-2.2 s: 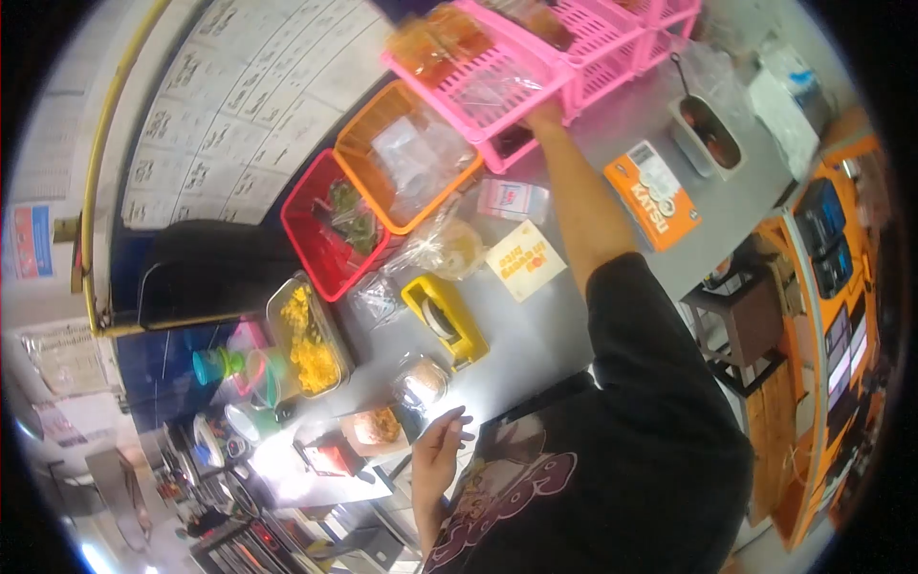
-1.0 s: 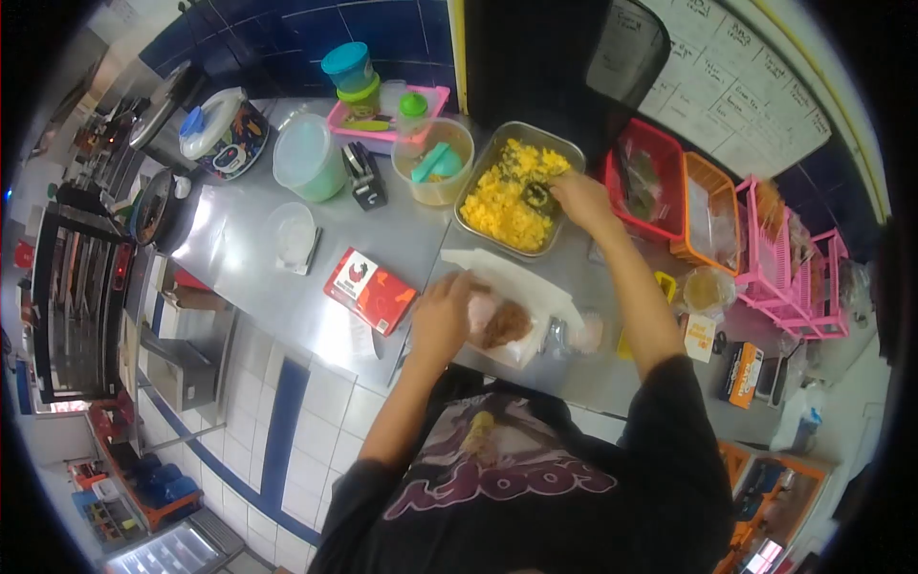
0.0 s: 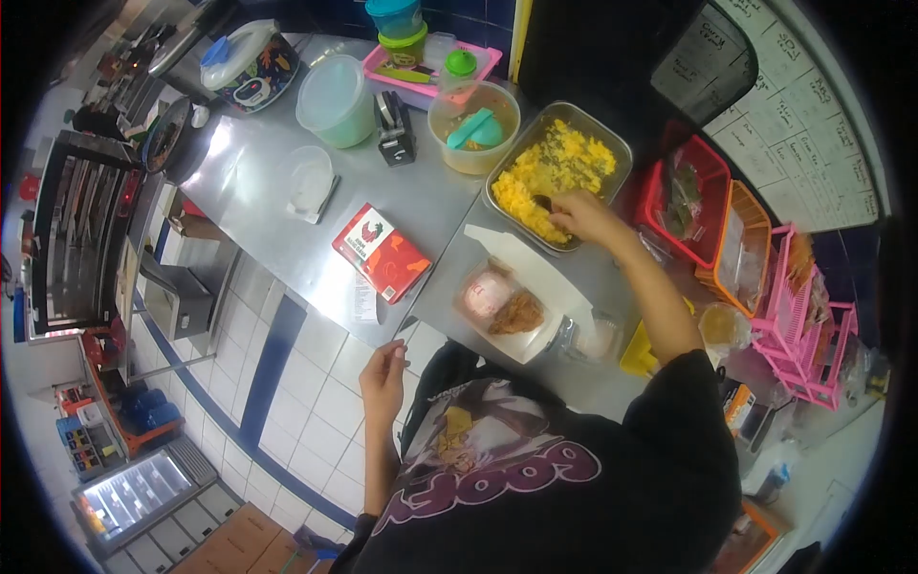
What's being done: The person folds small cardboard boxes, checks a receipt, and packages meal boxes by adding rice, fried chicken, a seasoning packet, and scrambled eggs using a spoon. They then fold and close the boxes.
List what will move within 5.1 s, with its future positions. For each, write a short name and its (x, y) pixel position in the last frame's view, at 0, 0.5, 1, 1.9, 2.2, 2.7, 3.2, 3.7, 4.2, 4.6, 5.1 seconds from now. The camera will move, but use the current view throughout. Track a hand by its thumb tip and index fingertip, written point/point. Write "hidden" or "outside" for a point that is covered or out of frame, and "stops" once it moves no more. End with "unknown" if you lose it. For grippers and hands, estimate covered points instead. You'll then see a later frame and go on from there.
black serving spoon: (544, 202) (563, 228) (560, 234) (601, 330) (533, 339) (605, 334) (583, 191) (570, 231) (572, 330) (532, 339) (588, 224)
left hand: (401, 349)/(402, 342) (406, 362)/(407, 353) (431, 362)/(432, 353) (475, 318)/(471, 315) (472, 318)/(471, 314) (427, 320)/(430, 313) (439, 325)/(439, 318) (429, 337)/(429, 330) (438, 336)/(440, 330) (430, 333)/(432, 327) (417, 331)/(419, 324)
right hand: (556, 217)/(561, 214) (577, 242)/(584, 236) (571, 245)/(578, 239) (620, 345)/(621, 350) (542, 369)/(545, 363) (617, 355)/(620, 356) (597, 208)/(600, 206) (591, 236)/(596, 239) (572, 360)/(578, 359) (534, 368)/(539, 363) (603, 253)/(604, 248)

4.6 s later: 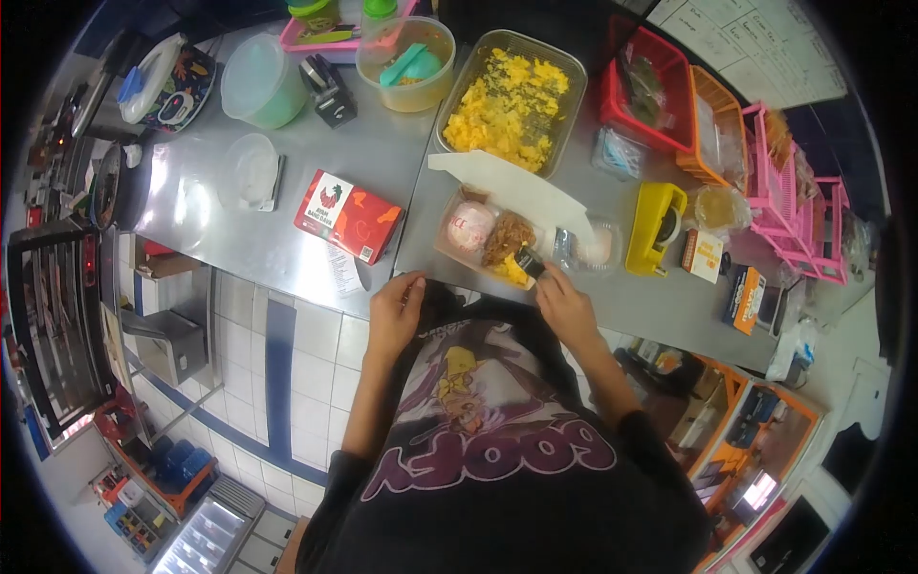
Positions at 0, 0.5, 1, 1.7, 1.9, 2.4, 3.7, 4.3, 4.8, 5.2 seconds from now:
black serving spoon: (529, 261) (555, 128) (540, 142) (527, 266) (554, 251) (541, 105) stops
left hand: (420, 281)/(421, 274) (406, 283)/(406, 275) (419, 297)/(420, 289) (429, 279)/(430, 273) (428, 279)/(428, 273) (431, 289)/(431, 281) (503, 220)/(503, 213) (432, 199)/(429, 178) (455, 239)/(446, 198) (430, 221)/(431, 214)
right hand: (541, 289)/(545, 282) (583, 147)/(582, 142) (560, 146)/(566, 147) (540, 285)/(544, 282) (583, 269)/(581, 268) (646, 89)/(648, 89) (551, 286)/(554, 280) (605, 162)/(608, 142) (509, 286)/(544, 248) (538, 255)/(550, 229)

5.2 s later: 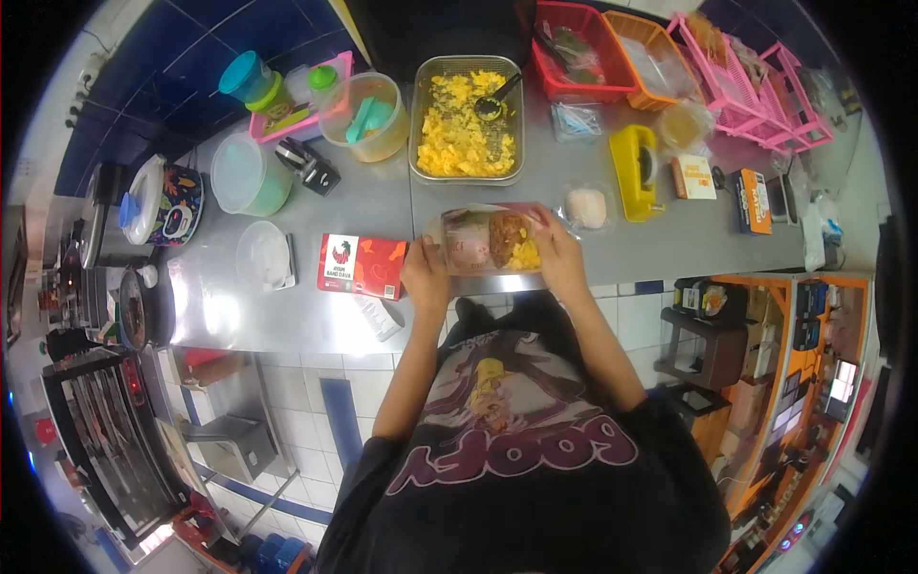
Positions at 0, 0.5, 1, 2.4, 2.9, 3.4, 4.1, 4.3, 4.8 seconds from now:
red cardboard meal box: (491, 238) (492, 234) (493, 242) (479, 235) (480, 230) (480, 227) (475, 227) stops
left hand: (432, 241)/(432, 236) (438, 251)/(435, 237) (446, 238)/(442, 248) (306, 177)/(310, 177) (308, 179)/(309, 175) (429, 232)/(434, 243) (471, 262)/(455, 262) (466, 263)/(453, 263) (439, 263)/(429, 254)
right hand: (536, 235)/(538, 209) (547, 238)/(535, 213) (535, 225)/(531, 222) (483, 274)/(469, 252) (480, 266)/(467, 241) (486, 262)/(480, 224) (481, 267)/(474, 225) (474, 269)/(470, 227) (463, 266)/(480, 225)

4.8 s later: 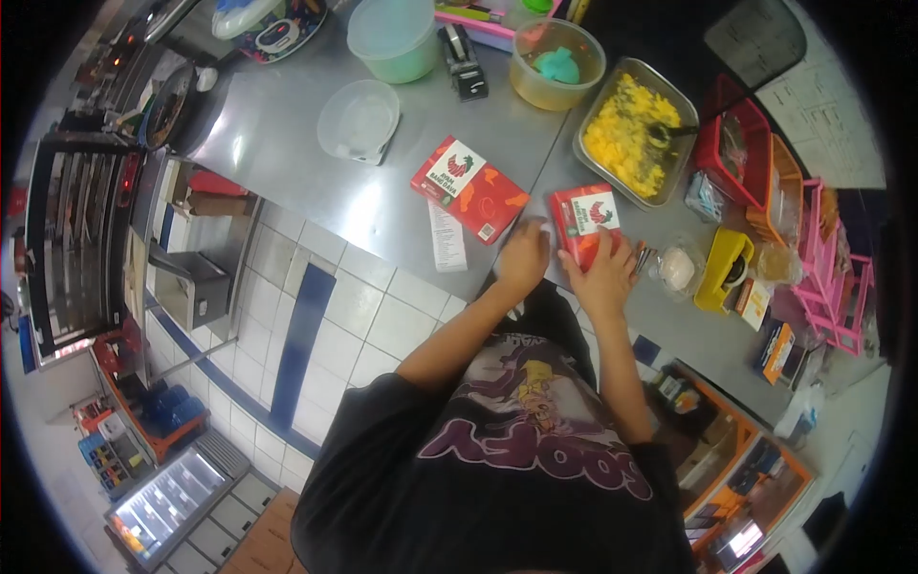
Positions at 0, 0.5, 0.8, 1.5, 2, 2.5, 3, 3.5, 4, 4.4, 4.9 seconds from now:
white paper receipt: (448, 238) (448, 238) (448, 238) (450, 244) (558, 265) (664, 277) (667, 358) (677, 351) (718, 347) (714, 345) (709, 346)
left hand: (549, 236)/(542, 221) (534, 246)/(519, 226) (406, 249)/(405, 244) (453, 276)/(453, 278) (530, 303)/(525, 311) (527, 172)/(523, 172) (466, 63)/(469, 64) (660, 353)/(664, 332) (699, 343)/(695, 335) (696, 343)/(691, 337) (734, 319)/(723, 316)
right hand: (573, 254)/(611, 231) (660, 288)/(657, 289) (692, 297)/(688, 297) (563, 278)/(559, 274) (564, 235)/(556, 228) (680, 268)/(670, 259) (684, 356)/(678, 344) (696, 347)/(691, 335) (738, 353)/(744, 356) (705, 352)/(724, 342) (702, 351)/(729, 340)

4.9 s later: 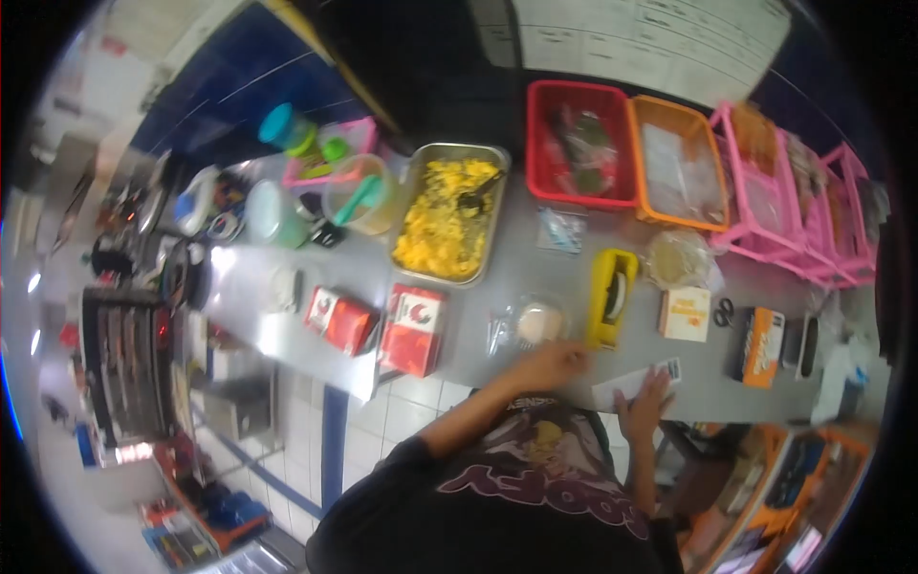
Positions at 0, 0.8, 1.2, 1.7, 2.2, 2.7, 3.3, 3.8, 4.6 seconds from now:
white paper receipt: (633, 385) (633, 382) (633, 383) (635, 385) (599, 392) (666, 386) (686, 381) (683, 381) (678, 382)
left hand: (588, 363)/(584, 361) (541, 214)/(527, 203) (539, 180)/(537, 184) (547, 192)/(530, 187) (536, 400)/(550, 381) (619, 454)/(627, 443) (665, 401)/(668, 385) (667, 392)/(667, 382) (660, 395)/(660, 387)
right hand: (621, 393)/(660, 368) (614, 389)/(656, 365) (614, 392)/(656, 365) (616, 390)/(655, 364) (618, 395)/(652, 363) (648, 402)/(682, 370) (670, 409)/(697, 377) (694, 418)/(696, 411) (688, 407)/(684, 402)

